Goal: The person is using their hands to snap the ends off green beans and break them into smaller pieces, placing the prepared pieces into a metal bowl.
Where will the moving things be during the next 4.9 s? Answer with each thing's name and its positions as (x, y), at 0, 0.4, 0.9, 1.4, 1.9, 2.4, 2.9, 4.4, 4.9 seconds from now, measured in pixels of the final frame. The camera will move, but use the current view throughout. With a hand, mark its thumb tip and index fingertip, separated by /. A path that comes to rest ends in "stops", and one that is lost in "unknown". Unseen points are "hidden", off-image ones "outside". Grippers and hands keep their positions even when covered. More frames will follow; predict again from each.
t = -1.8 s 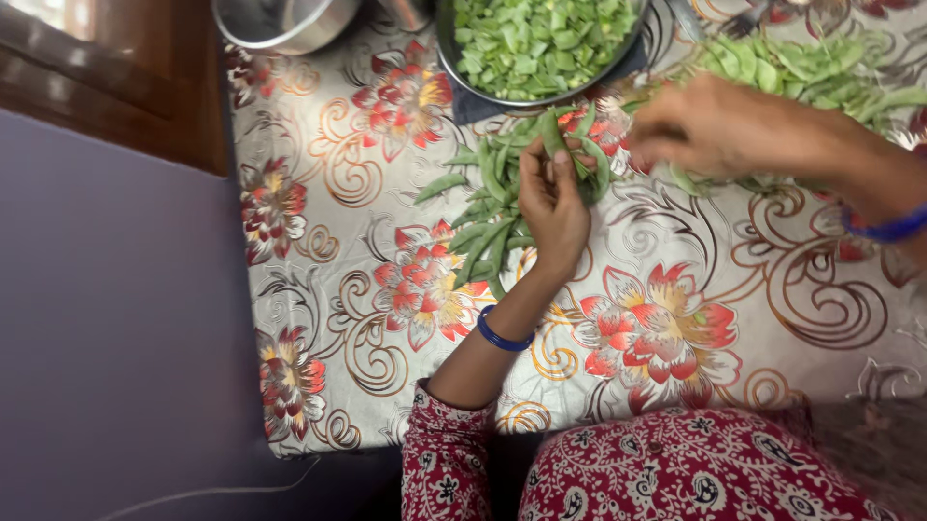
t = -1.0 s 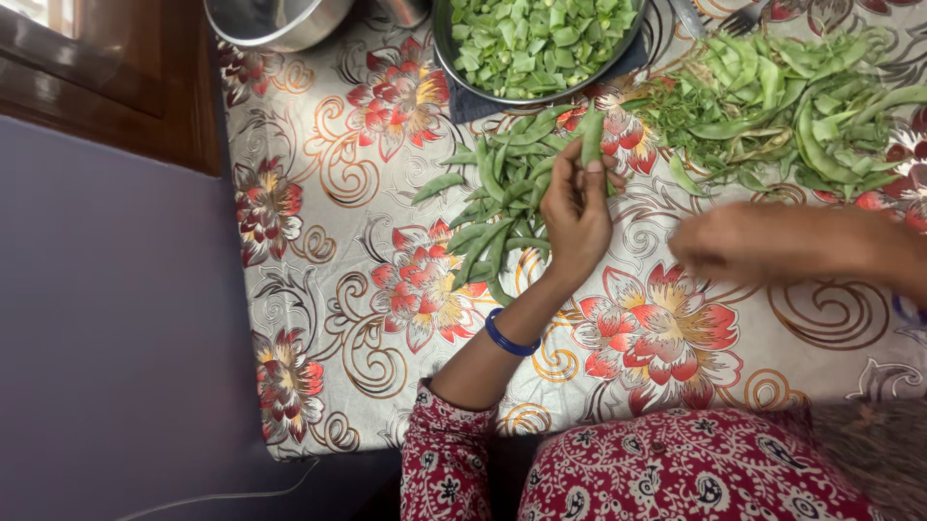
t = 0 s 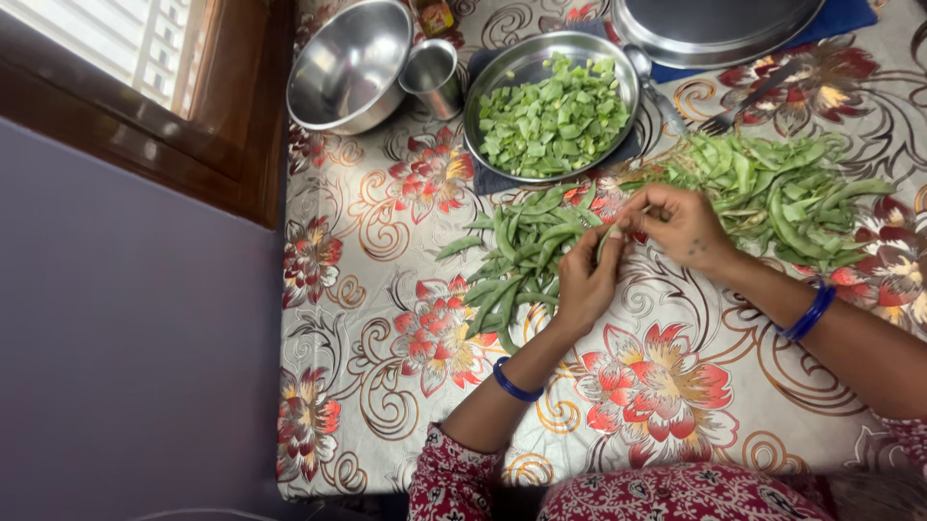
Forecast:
flat green bean pod: (605, 240) (598, 254) (608, 252) (592, 234) (608, 248) (627, 235) (608, 226) (605, 243) (608, 244)
left hand: (616, 234)/(622, 229) (617, 247)/(621, 256) (607, 249)/(619, 259) (610, 224)/(606, 217) (627, 243)/(618, 233) (633, 233)/(631, 229) (610, 225)/(610, 219) (606, 242)/(609, 235) (598, 227)/(609, 224)
right hand: (626, 216)/(623, 217) (630, 229)/(630, 233) (646, 252)/(646, 257) (623, 204)/(613, 210) (612, 221)/(613, 227) (641, 183)/(636, 187) (686, 139)/(696, 133) (633, 229)/(626, 227) (621, 212)/(622, 210)

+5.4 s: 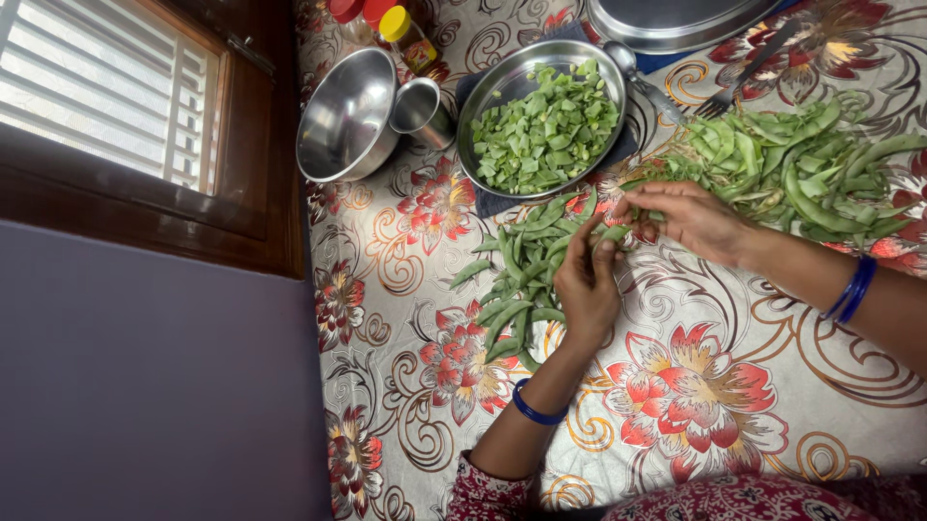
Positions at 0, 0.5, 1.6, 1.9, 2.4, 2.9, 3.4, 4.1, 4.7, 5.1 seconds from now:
flat green bean pod: (611, 234) (605, 244) (609, 243) (602, 245) (602, 245) (613, 246) (606, 231) (603, 240) (617, 244) (632, 229)
left hand: (607, 241)/(602, 221) (610, 245)/(605, 245) (600, 246)/(596, 240) (613, 246)/(599, 241) (613, 242)/(603, 239) (604, 255)/(608, 248) (607, 242)/(595, 230) (604, 242)/(599, 237) (601, 258)/(603, 247) (622, 267)/(629, 255)
right hand: (634, 200)/(620, 208) (613, 239)/(619, 245) (629, 217)/(613, 224) (620, 237)/(620, 237) (613, 230)/(610, 236) (624, 233)/(620, 236) (627, 207)/(610, 206) (615, 232)/(614, 235) (625, 226)/(618, 231) (638, 197)/(627, 203)

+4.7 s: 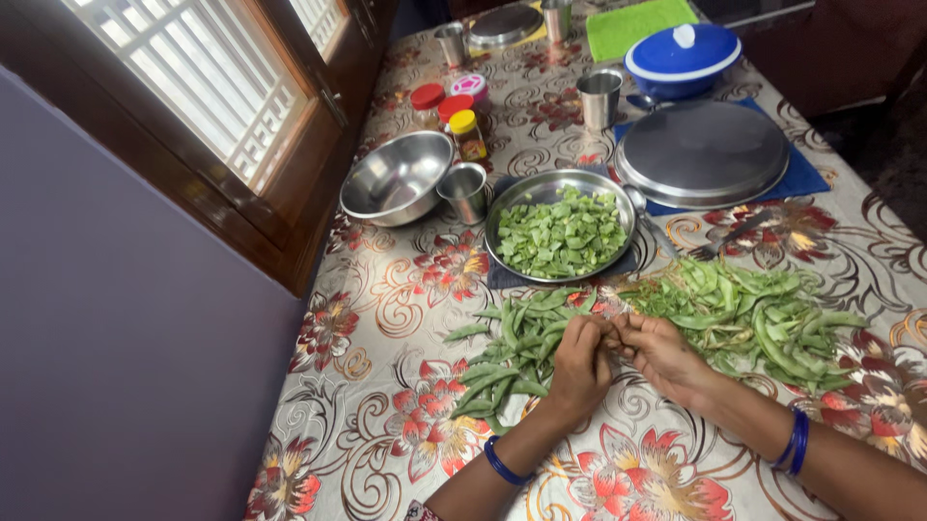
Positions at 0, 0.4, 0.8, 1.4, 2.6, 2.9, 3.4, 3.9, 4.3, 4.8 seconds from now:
flat green bean pod: (613, 339) (629, 328) (634, 337) (632, 332) hidden hidden hidden hidden hidden hidden
flat green bean pod: hidden hidden hidden hidden hidden hidden hidden (631, 355) (645, 368) (598, 377)
left hand: (600, 342)/(607, 330) (619, 354)/(629, 342) (613, 346)/(624, 324) (625, 347)/(623, 313) (614, 376)/(603, 319) (575, 375)/(595, 322) (581, 337)/(583, 313) (629, 370)/(619, 361) (597, 363)/(596, 356) (553, 339)/(561, 313)
right hand: (618, 329)/(611, 332) (634, 307)/(624, 310) (632, 312)/(616, 316) (635, 312)/(621, 310) (601, 289)/(578, 276) (641, 347)/(627, 337) (650, 357)/(639, 343) (645, 354)/(640, 334) (652, 348)/(648, 349) (620, 368)/(614, 355)

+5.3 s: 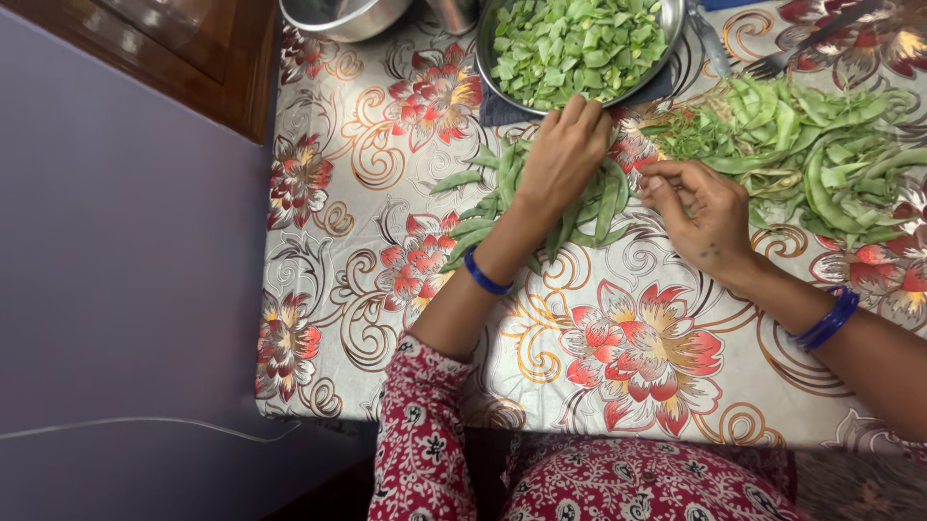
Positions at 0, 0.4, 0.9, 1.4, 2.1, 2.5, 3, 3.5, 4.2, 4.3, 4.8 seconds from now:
flat green bean pod: hidden hidden (645, 170) (637, 180) (636, 204) (635, 203) (644, 200) (648, 201) (654, 201) (673, 184) (727, 114)
left hand: (595, 138)/(594, 125) (619, 101)/(644, 53) (628, 153)/(623, 151) (631, 193)/(629, 180) (626, 204)/(622, 220) (624, 202)/(621, 224) (645, 214)/(629, 219) (647, 218)/(628, 221) (648, 220)/(638, 221) (642, 219)/(636, 216) (676, 245)/(673, 210)
right hand: (655, 180)/(645, 170) (682, 164)/(679, 143) (660, 182)/(668, 150) (655, 189)/(653, 173) (649, 221)/(644, 197) (650, 214)/(645, 194) (650, 207)/(651, 185) (650, 210)/(650, 188) (664, 188)/(655, 172) (674, 188)/(661, 157) (746, 116)/(753, 79)

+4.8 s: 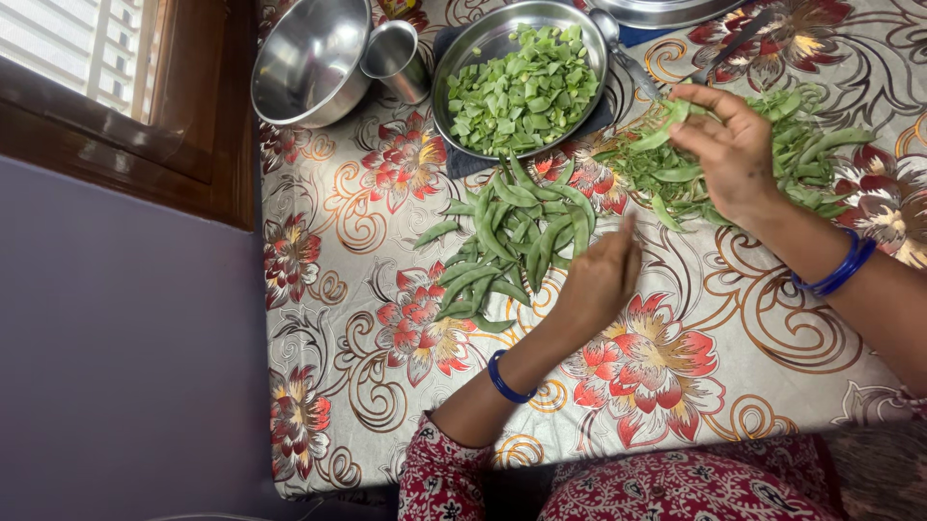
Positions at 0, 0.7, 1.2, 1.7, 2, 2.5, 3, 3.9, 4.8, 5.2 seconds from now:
flat green bean pod: (660, 127) (604, 200) (617, 219) (678, 156) (617, 201) (614, 215) (612, 229) (607, 227) (603, 232) (588, 216)
left hand: (643, 251)/(633, 220) (592, 219)/(590, 199) (609, 226)/(613, 211) (645, 254)/(634, 222) (621, 220)/(574, 174) (612, 231)/(606, 214) (608, 219)/(628, 229) (618, 227)/(624, 217) (613, 233)/(623, 225) (593, 221)/(602, 213)
right hand: (677, 126)/(676, 94) (620, 205)/(612, 177) (643, 214)/(626, 212) (703, 121)/(710, 122) (642, 181)/(641, 169) (621, 216)/(613, 204) (625, 209)/(630, 206) (630, 204)/(625, 207) (629, 207)/(624, 209) (638, 221)/(628, 219)

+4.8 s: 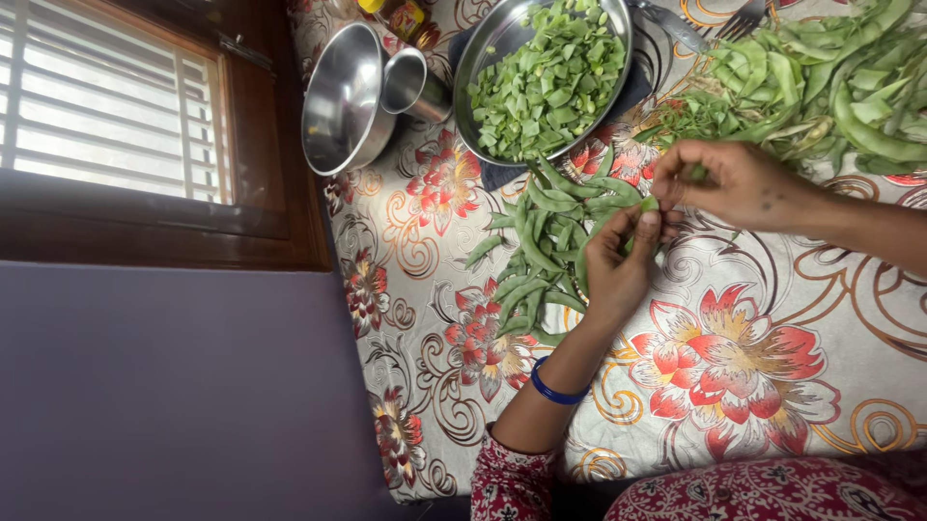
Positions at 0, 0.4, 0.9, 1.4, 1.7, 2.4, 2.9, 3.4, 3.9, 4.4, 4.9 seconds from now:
flat green bean pod: (642, 217) (622, 203) (628, 199) (639, 204) (672, 193) (658, 202) (646, 203) (654, 209) (667, 190) (644, 194) (662, 210)
left hand: (652, 216)/(665, 204) (629, 206)/(640, 194) (625, 205)/(630, 179) (639, 209)/(636, 194) (665, 209)/(675, 201) (660, 215)/(664, 188) (654, 206)/(652, 194) (646, 203)/(662, 213) (654, 202)/(668, 202) (642, 208)/(642, 188) (659, 214)/(674, 230)
right hand: (665, 186)/(660, 188) (678, 199)/(665, 201) (654, 195)/(659, 197) (656, 193)/(654, 191) (684, 186)/(686, 186) (712, 121)/(694, 139) (670, 165)/(656, 177) (667, 194)/(664, 196) (684, 154)/(682, 171) (667, 161)/(644, 173) (666, 202)/(664, 207)

